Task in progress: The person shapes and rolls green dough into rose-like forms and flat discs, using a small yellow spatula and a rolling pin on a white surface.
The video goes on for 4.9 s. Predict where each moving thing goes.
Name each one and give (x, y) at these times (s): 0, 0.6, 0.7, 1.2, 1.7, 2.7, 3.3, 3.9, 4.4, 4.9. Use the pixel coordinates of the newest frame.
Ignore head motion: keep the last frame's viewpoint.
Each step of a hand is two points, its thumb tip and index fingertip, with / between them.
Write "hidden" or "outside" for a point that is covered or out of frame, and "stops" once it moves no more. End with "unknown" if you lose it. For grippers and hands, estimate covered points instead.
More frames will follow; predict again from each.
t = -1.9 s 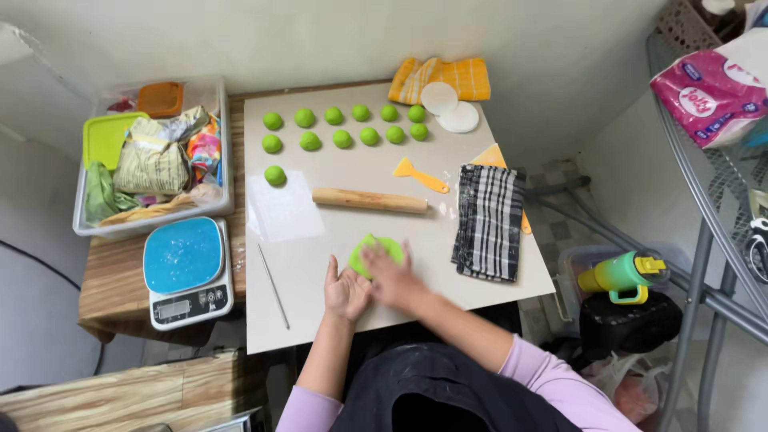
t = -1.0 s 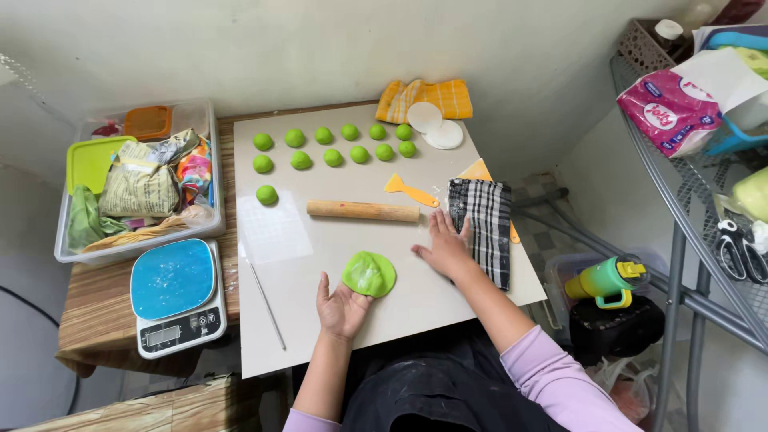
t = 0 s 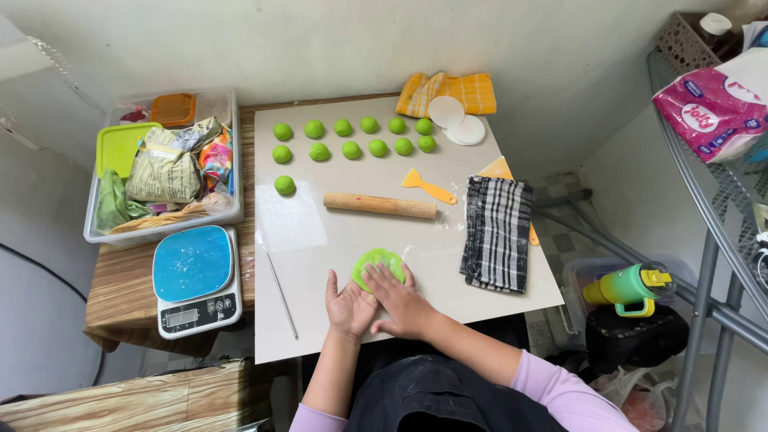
flat green dough disc: (378, 270) (384, 269) (380, 271) (395, 295) (390, 268) (384, 260) (384, 260) (383, 250) (379, 246) (383, 255)
wooden rolling pin: (379, 205) (379, 205) (379, 205) (379, 205) (379, 205) (379, 205) (383, 269) (380, 250) (379, 242) (386, 265)
left hand: (330, 269)/(365, 257) (334, 270)/(369, 260) (334, 269)/(370, 260) (390, 282)/(396, 267) (381, 262)/(371, 241) (378, 278)/(363, 258) (364, 266)/(335, 242) (360, 230)/(336, 212) (357, 216)/(336, 207) (386, 275)/(363, 246)
right hand: (369, 338)/(363, 277) (364, 338)/(347, 283) (377, 341)/(355, 289) (394, 278)/(385, 260) (402, 256)/(400, 238) (403, 225)/(403, 206) (400, 277)/(398, 255) (388, 228)/(385, 212) (383, 215)/(381, 196) (405, 266)/(402, 237)

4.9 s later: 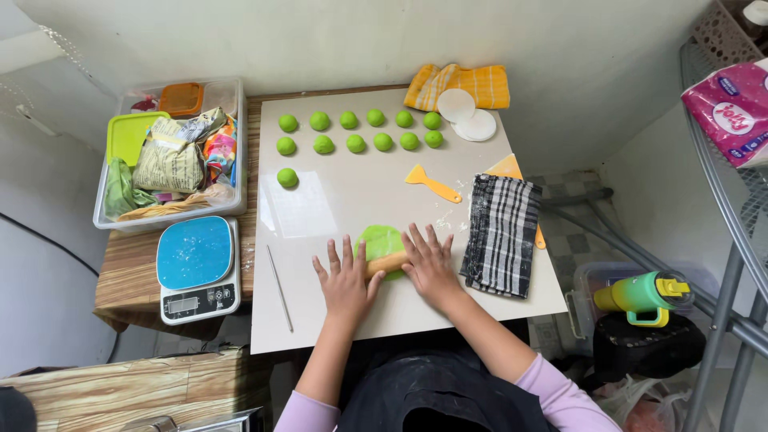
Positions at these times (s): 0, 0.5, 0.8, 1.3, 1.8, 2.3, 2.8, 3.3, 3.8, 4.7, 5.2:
flat green dough disc: (383, 248) (383, 248) (383, 248) (383, 248) (383, 248) (383, 248) (387, 252) (403, 261) (381, 254) stops
wooden rolling pin: (384, 263) (383, 273) (385, 248) (376, 225) (382, 254) (410, 246) (440, 241) (443, 238) (399, 253) (387, 229) (387, 254)
left hand: (384, 273)/(362, 242) (374, 282)/(365, 265) (377, 263)/(358, 243) (362, 207)/(346, 195) (372, 265)/(357, 243) (338, 216)/(336, 208) (377, 226)/(376, 225) (394, 238)/(396, 234) (347, 257)/(331, 230) (371, 198)/(351, 181) (375, 258)/(355, 232)
right hand: (404, 264)/(402, 235) (412, 268)/(409, 259) (401, 255)/(401, 234) (389, 201)/(390, 188) (403, 262)/(402, 238) (434, 259)/(442, 245) (450, 255)/(460, 239) (454, 255)/(464, 240) (419, 263)/(430, 246) (406, 207)/(410, 183) (402, 263)/(409, 237)

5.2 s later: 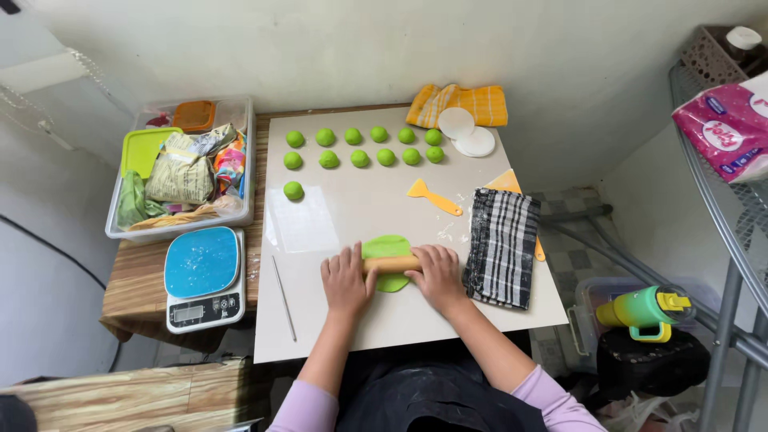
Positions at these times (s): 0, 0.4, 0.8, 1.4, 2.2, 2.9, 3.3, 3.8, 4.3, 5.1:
wooden rolling pin: (390, 264) (375, 265) (368, 244) (369, 253) (378, 239) (364, 215) (368, 213) stops
left hand: (378, 269)/(358, 244) (372, 274)/(342, 254) (351, 234)/(325, 221) (357, 255)/(334, 237) (355, 244)/(342, 226) (387, 263)/(375, 238) (377, 241)/(374, 240) (388, 251)/(386, 250) (359, 276)/(351, 251) (392, 273)/(375, 248)
right hand: (404, 274)/(412, 249) (389, 263)/(391, 235) (374, 216)/(370, 201) (385, 240)/(382, 215) (392, 244)/(404, 222) (383, 224)/(395, 209) (398, 221)/(402, 209) (404, 275)/(407, 260) (404, 237)/(399, 220) (384, 222)/(376, 202)

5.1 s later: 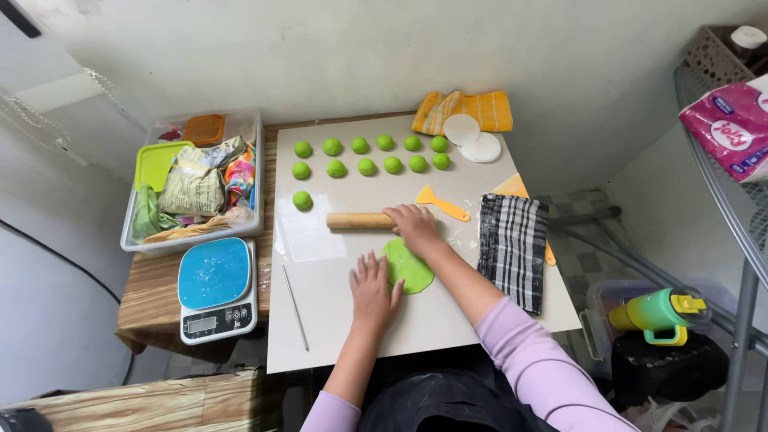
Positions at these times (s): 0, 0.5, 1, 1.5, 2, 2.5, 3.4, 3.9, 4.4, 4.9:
wooden rolling pin: (380, 221) (403, 266) (393, 239) (398, 277) (402, 288) (411, 257) (378, 227) stops
left hand: (403, 280)/(385, 256) (449, 320)/(437, 298) (444, 316)/(441, 286) (388, 289)/(378, 267) (390, 295)/(382, 272) (406, 294)/(397, 265) (414, 293)/(395, 265) (399, 257)/(389, 240) (410, 243)/(402, 237) (414, 252)/(414, 247)
right hand: (393, 229)/(385, 210) (403, 265)/(401, 247) (389, 214)/(390, 199) (403, 292)/(401, 265) (406, 301)/(404, 282) (400, 265)/(392, 239) (371, 232)/(361, 224) (421, 269)/(419, 251) (433, 277)/(430, 264) (428, 282)/(453, 246)

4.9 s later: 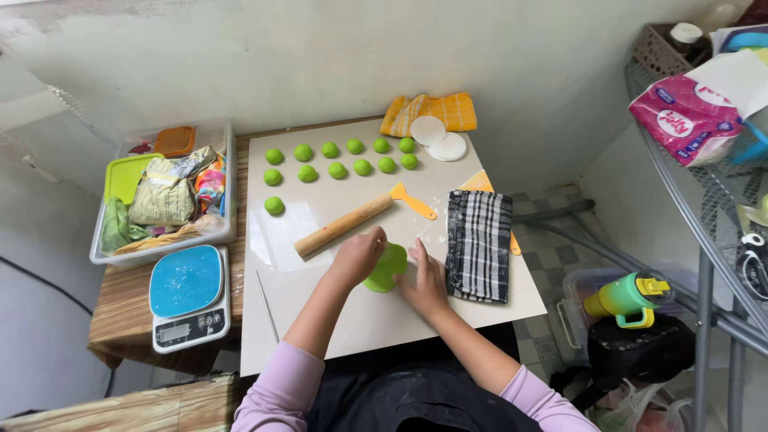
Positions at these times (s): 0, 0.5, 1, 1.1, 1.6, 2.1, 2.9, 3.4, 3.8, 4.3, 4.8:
flat green dough disc: (385, 266) (372, 267) (369, 272) stops
left hand: (381, 247)/(381, 242) (326, 263)/(320, 246) (364, 286)/(351, 264) (355, 282)/(342, 260) (322, 280)/(315, 260) (329, 277)/(324, 259) (379, 292)/(358, 262) (387, 317)/(369, 281) (392, 333)/(368, 289) (385, 324)/(351, 284) (382, 321)/(349, 286)
right hand: (395, 275)/(418, 239) (396, 235)/(393, 218) (391, 252)/(409, 233) (378, 266)/(384, 241) (340, 335)/(333, 291) (353, 303)/(365, 263) (367, 276)/(384, 245) (387, 303)/(385, 276) (376, 280)/(388, 244) (366, 285)/(371, 244) (366, 288)/(376, 251)

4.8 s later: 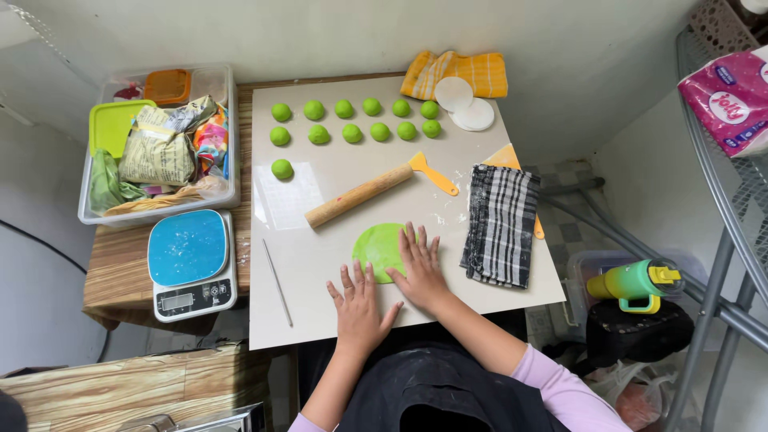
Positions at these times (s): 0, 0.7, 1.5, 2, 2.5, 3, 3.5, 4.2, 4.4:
black and white checked towel: (499, 226) (499, 226) (503, 223) (508, 203) (509, 197) stops
small yellow spatula: (433, 174) (433, 174) (433, 174) (433, 174) (434, 171) (505, 180) (512, 227) (506, 231) (481, 247)
small green dough scrap: hidden hidden hidden (493, 231) (493, 231) (493, 231) (493, 231) (488, 242) (460, 261)
left hand: (402, 305)/(369, 266) (409, 318)/(388, 273) (411, 314)/(388, 272) (410, 314)/(388, 272) (410, 313)/(388, 273) (409, 311)/(387, 272) (409, 310)/(388, 270) (409, 311)/(388, 273) (406, 302)/(398, 280)
right hand: (386, 269)/(399, 230) (393, 293)/(391, 262) (462, 282)/(471, 239) (514, 191)/(517, 174) (439, 184)/(451, 174) (504, 178)/(513, 176) (504, 230)/(506, 227) (510, 218)/(516, 216) (489, 234)/(498, 225)

